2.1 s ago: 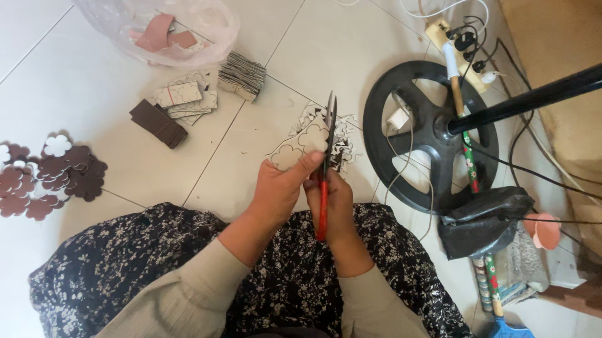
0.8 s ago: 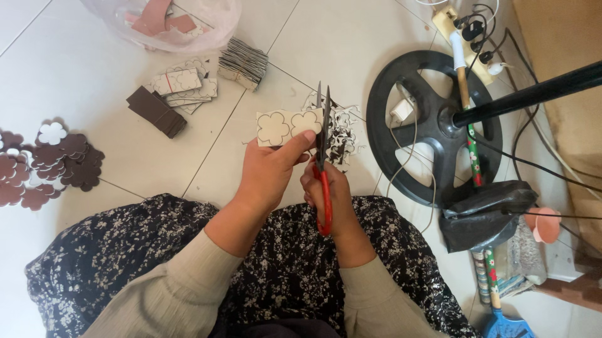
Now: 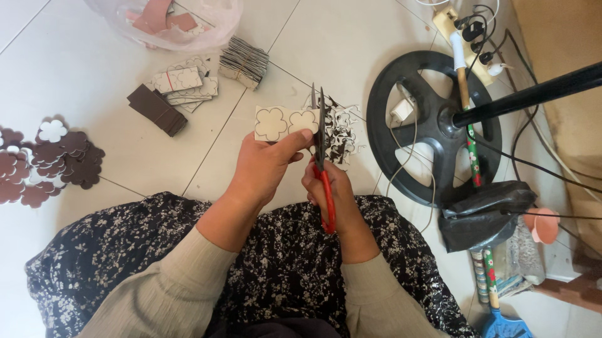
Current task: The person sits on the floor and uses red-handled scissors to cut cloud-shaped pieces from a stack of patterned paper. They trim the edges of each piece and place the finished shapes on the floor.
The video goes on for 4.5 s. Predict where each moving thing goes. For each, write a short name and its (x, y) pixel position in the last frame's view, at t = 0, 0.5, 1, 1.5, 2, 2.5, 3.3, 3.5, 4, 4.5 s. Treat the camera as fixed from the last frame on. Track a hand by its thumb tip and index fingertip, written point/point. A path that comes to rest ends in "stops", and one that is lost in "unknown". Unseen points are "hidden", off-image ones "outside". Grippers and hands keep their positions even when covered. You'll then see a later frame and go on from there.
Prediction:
red-handled scissors: (321, 161) (319, 161) (318, 162) (315, 160) (317, 161) (315, 163) (309, 167) (310, 167) (311, 167) (315, 167)
cream card with two flower outlines: (287, 124) (283, 122) (281, 119) (285, 103) (288, 109) (285, 106) (276, 107) (276, 107) (287, 117) (291, 117)
left hand: (305, 134)/(309, 129) (302, 133)/(305, 129) (298, 133)/(302, 130) (300, 126)/(304, 135) (304, 130)/(305, 139) (297, 130)/(293, 142) (287, 134)/(282, 146) (286, 134)/(282, 145) (293, 137)/(290, 148) (296, 138)/(294, 149)
right hand: (305, 176)/(305, 174) (305, 178)/(306, 178) (304, 179)/(308, 179) (302, 177)/(303, 177) (302, 179)/(302, 177) (301, 182)/(305, 182) (300, 190)/(305, 190) (299, 190)/(304, 190) (302, 192)/(306, 194) (307, 193)/(309, 192)

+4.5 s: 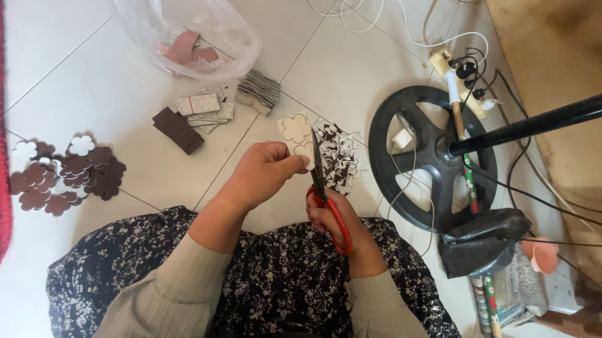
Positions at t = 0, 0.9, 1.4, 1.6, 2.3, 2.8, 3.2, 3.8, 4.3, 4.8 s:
red-handled scissors: (320, 188) (323, 190) (334, 184) (337, 183) (335, 188) (338, 190) (337, 194) (338, 195) (335, 192) (331, 191)
cream card with two flower outlines: (299, 140) (298, 149) (310, 158) (313, 160) (317, 184) (321, 183) (320, 183) (318, 183) (314, 184) (309, 184)
left hand: (304, 160)/(301, 170) (307, 158)/(303, 149) (318, 164)/(314, 161) (321, 165)/(317, 164) (320, 169)/(316, 168) (323, 172)/(321, 170) (325, 173)/(327, 173) (324, 172)/(326, 172) (321, 172)/(321, 173) (316, 169)/(314, 176)
right hand: (312, 212)/(313, 211) (315, 215)/(314, 212) (319, 207)/(318, 200) (320, 202)/(318, 192) (317, 210)/(312, 194) (320, 211)/(315, 194) (321, 215)/(318, 200) (321, 214)/(320, 202) (319, 214)/(317, 204) (319, 217)/(324, 211)

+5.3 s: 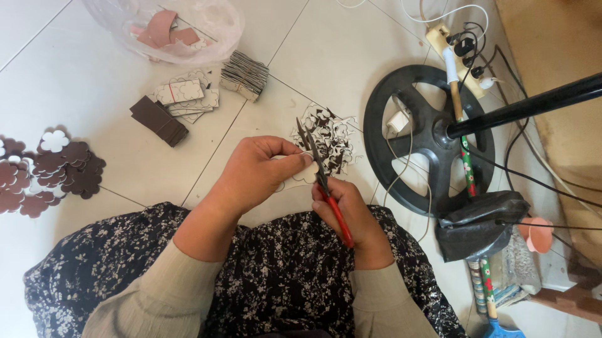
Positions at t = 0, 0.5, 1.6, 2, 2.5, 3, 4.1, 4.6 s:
red-handled scissors: (323, 180) (318, 184) (316, 184) (315, 186) (323, 168) (316, 170) (315, 172) (324, 167)
cream card with two flower outlines: (298, 175) (291, 179) (289, 179) (287, 181) (298, 129) (287, 131) (283, 127) (277, 118)
left hand: (306, 158)/(304, 165) (298, 164)/(295, 168) (298, 164)/(294, 169) (295, 167)/(290, 170) (306, 151)/(308, 153) (303, 142)/(301, 156) (297, 145)/(298, 144) (289, 136)/(289, 134)
right hand: (311, 206)/(318, 203) (313, 210)/(322, 208) (309, 214)/(315, 209) (312, 212)/(319, 209) (307, 183)/(313, 186) (300, 186)/(303, 185) (304, 193)/(307, 195) (308, 185)/(310, 188)

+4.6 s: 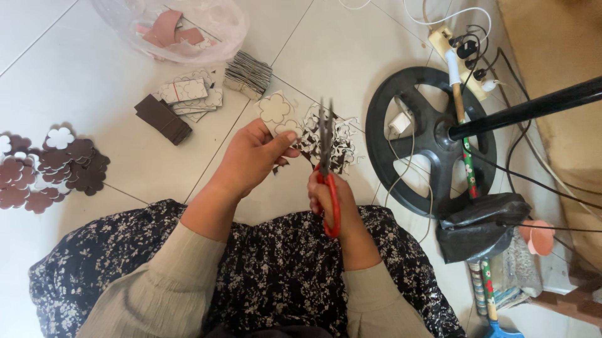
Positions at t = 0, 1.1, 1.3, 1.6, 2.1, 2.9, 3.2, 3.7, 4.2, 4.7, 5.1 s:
red-handled scissors: (325, 167) (319, 173) (319, 172) (320, 171) (322, 170) (320, 175) (319, 176) (321, 173) (319, 176) (317, 179) (315, 180)
cream card with two flower outlines: (280, 117) (303, 121) (303, 121) (304, 120) (304, 120) (301, 119) (300, 119) (305, 116) (308, 125) (308, 129) (306, 133)
left hand: (292, 135)/(291, 134) (308, 149)/(305, 148) (309, 146)/(307, 139) (311, 148)/(310, 137) (313, 147)/(310, 140) (305, 148)/(305, 140) (304, 149)/(305, 141) (306, 145)/(311, 148) (306, 151)/(306, 156) (301, 156)/(296, 164) (296, 161)/(293, 167)
right hand: (310, 184)/(312, 187) (304, 192)/(302, 178) (305, 192)/(302, 176) (305, 191)/(303, 176) (304, 186)/(304, 180) (305, 193)/(308, 190) (305, 193)/(308, 191) (306, 191)/(308, 190) (306, 197)/(302, 190) (307, 203)/(307, 195) (306, 208)/(312, 203)

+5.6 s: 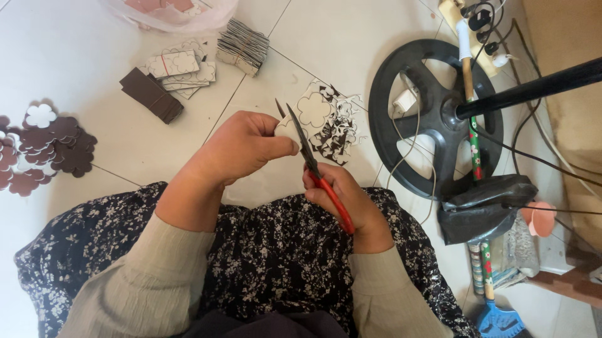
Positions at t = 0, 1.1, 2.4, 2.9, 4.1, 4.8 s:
red-handled scissors: (311, 164) (324, 164) (335, 161) (334, 163) (323, 164) (321, 164)
cream card with two flower outlines: (303, 118) (306, 128) (314, 132) (309, 128) (300, 129) (297, 129)
left hand: (291, 146)/(289, 152) (312, 144)/(311, 140) (328, 145)/(329, 140) (319, 142)/(324, 134) (308, 139)/(317, 135) (304, 138)/(309, 139)
right hand: (303, 195)/(310, 190) (314, 191)/(302, 171) (319, 180)/(316, 166) (317, 186)/(317, 175) (309, 187)/(310, 176) (308, 189)/(311, 179)

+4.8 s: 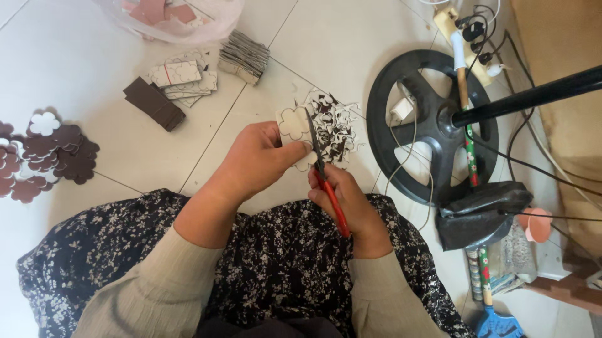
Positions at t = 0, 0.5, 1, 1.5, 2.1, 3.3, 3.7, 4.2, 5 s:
red-handled scissors: (321, 171) (319, 168) (315, 171) (330, 158) (325, 160) (329, 157) (322, 159) stops
cream card with two flower outlines: (297, 137) (296, 135) (291, 138) (319, 112) (318, 115) (327, 111) (322, 119) stops
left hand: (304, 145)/(309, 146) (304, 144)/(305, 148) (293, 151)/(292, 154) (317, 139)/(314, 146) (313, 137)/(314, 142) (316, 135)/(315, 141) (309, 132)/(308, 142) (309, 133)/(310, 140) (307, 134)/(316, 133)
right hand: (308, 195)/(311, 186) (308, 193)/(312, 187) (308, 197)/(317, 193) (312, 176)/(314, 174) (310, 178)/(310, 168) (313, 176)/(313, 173) (308, 180)/(304, 173) (311, 180)/(310, 176) (309, 181)/(311, 182)

